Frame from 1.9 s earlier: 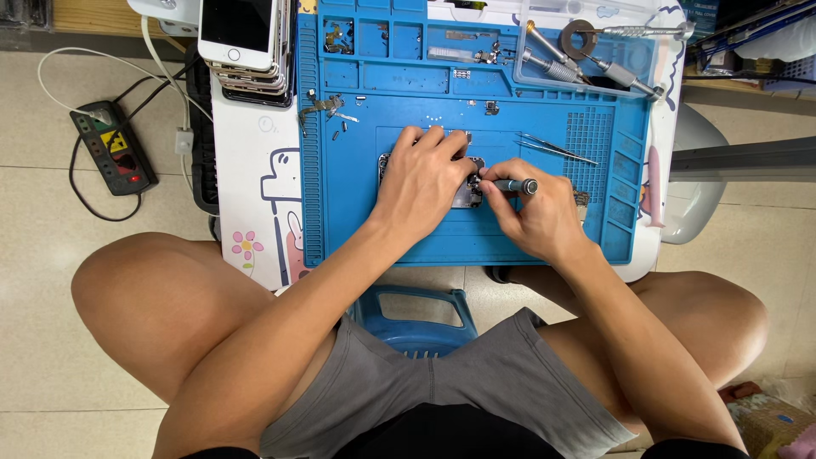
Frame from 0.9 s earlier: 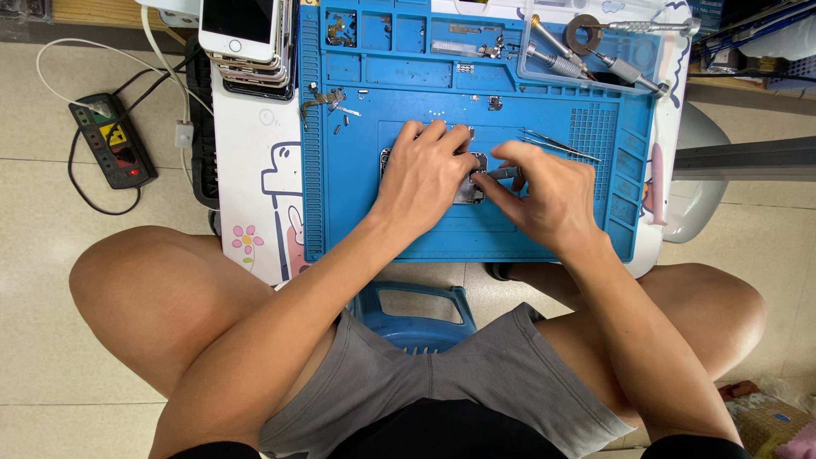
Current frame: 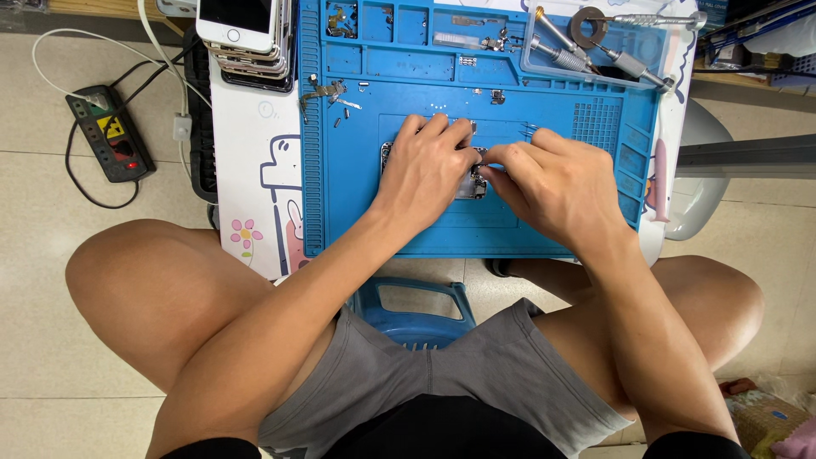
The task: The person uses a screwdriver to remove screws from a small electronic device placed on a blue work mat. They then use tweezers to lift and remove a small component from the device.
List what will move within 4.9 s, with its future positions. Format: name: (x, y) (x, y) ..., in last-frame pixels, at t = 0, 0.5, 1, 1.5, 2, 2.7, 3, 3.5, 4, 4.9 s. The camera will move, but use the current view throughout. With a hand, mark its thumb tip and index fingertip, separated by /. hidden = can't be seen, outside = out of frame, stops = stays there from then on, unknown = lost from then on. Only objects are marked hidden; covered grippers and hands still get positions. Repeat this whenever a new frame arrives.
left hand: (470, 155)/(465, 167) (467, 155)/(464, 167) (463, 157)/(461, 169) (465, 160)/(463, 169) (465, 161)/(461, 168) (462, 161)/(458, 168) (461, 160)/(459, 168) (455, 159)/(458, 170) stops

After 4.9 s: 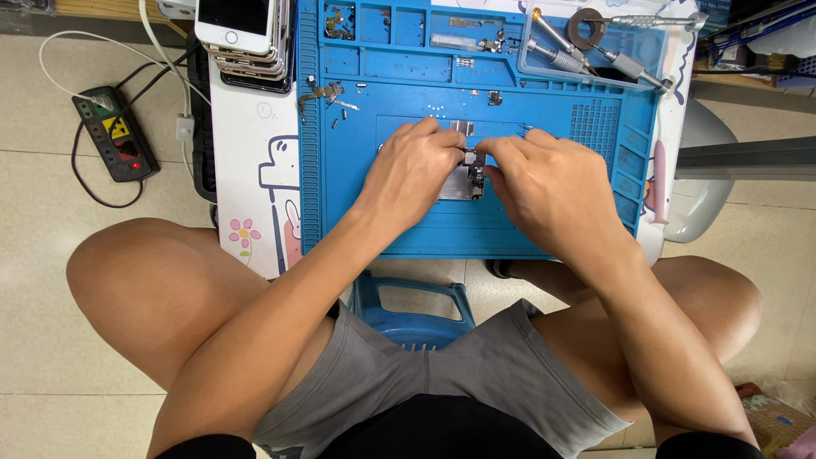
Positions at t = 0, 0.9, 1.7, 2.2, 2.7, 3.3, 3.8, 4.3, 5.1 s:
blue-silver precision screwdriver: hidden hidden (556, 158) (497, 138) (487, 139) (490, 138) (484, 143) (527, 132) (510, 132)
left hand: (448, 155)/(452, 170) (453, 163)/(454, 164) (448, 167)/(455, 165) (442, 174)/(455, 166) (444, 171)/(455, 164) (441, 168)/(457, 163) (446, 167)/(462, 161) (457, 169)/(464, 160) (450, 170)/(465, 159)
right hand: (494, 165)/(490, 151) (488, 169)/(492, 165) (544, 158)/(552, 143) (505, 162)/(491, 156) (494, 163)/(483, 155) (496, 166)/(487, 154) (488, 169)/(479, 159) (500, 148)/(512, 134) (493, 156)/(496, 127)

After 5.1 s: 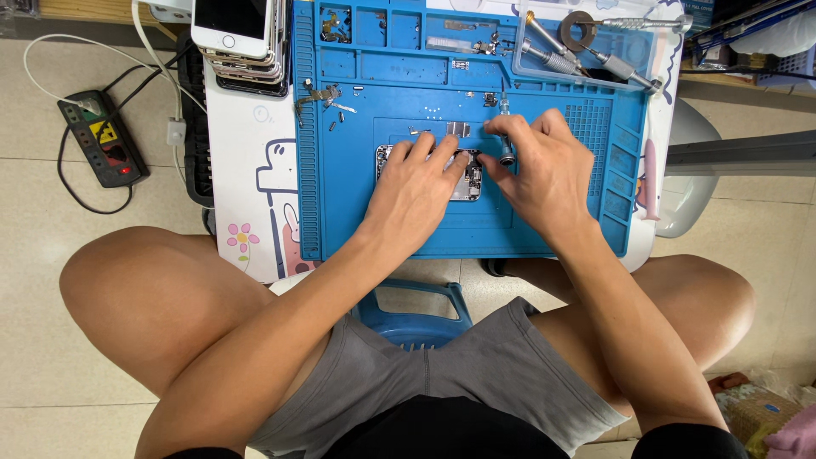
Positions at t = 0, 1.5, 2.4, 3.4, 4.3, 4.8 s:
blue-silver precision screwdriver: (505, 133) (502, 131) (504, 125) (506, 125) (551, 169) (520, 172)
left hand: (447, 171)/(461, 160) (456, 198)/(450, 202) (489, 202)/(487, 214) (461, 177)/(459, 179) (457, 162)/(461, 166) (452, 151)/(457, 159)
right hand: (489, 157)/(492, 128) (488, 160)/(488, 129) (492, 159)/(492, 123) (494, 158)/(495, 128) (526, 147)/(534, 147) (492, 164)/(492, 159)

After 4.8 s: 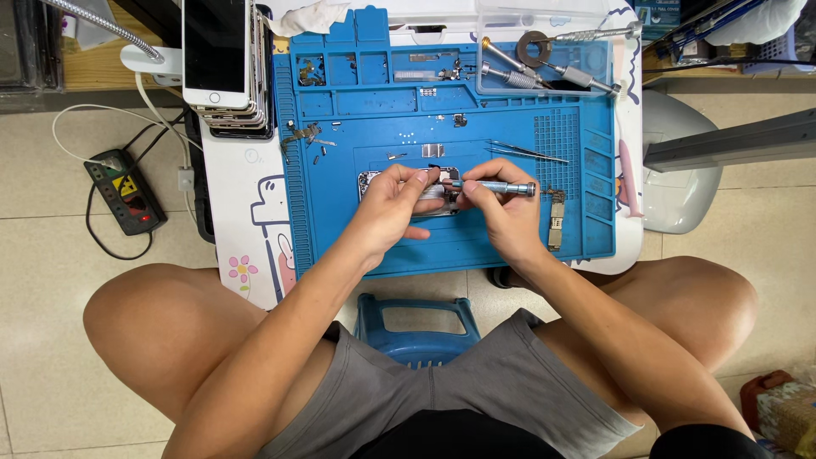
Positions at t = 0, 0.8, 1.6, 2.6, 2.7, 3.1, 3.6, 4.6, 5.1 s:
blue-silver precision screwdriver: (491, 186) (484, 181) (483, 180) (479, 171) (475, 170) (465, 172) (463, 173) (458, 174) hidden
left hand: (424, 174)/(432, 180) (419, 169)/(430, 178) (419, 162)/(431, 168) (414, 192)/(425, 177) stops
right hand: (464, 182)/(464, 177) (462, 173)/(459, 171) (460, 173)/(459, 171) (453, 164)/(460, 173) (451, 165)/(459, 173) (443, 171)/(454, 175) (442, 173)/(452, 174) (430, 174)/(449, 144) (445, 166)/(443, 158)

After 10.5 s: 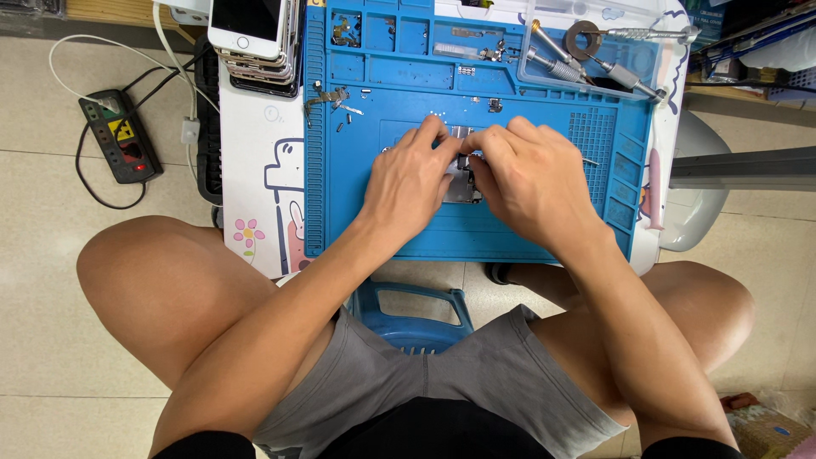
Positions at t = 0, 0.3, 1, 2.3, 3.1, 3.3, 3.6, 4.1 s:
blue-silver precision screwdriver: hidden hidden hidden (537, 176) (586, 174) (556, 195) (537, 207) (528, 206)
left hand: (442, 175)/(454, 151) (443, 177)/(451, 161) (441, 174)/(454, 171) (453, 174)/(457, 157) (458, 168)/(462, 153) (456, 163)/(461, 155) (458, 164)/(461, 156) (464, 175)/(467, 167)
right hand: (479, 156)/(471, 147) (481, 150)/(477, 138) (482, 147)/(475, 137) (515, 164)/(544, 143) (572, 167)/(562, 172) (548, 202)/(545, 193) (532, 216)/(535, 204) (525, 212)/(532, 204)

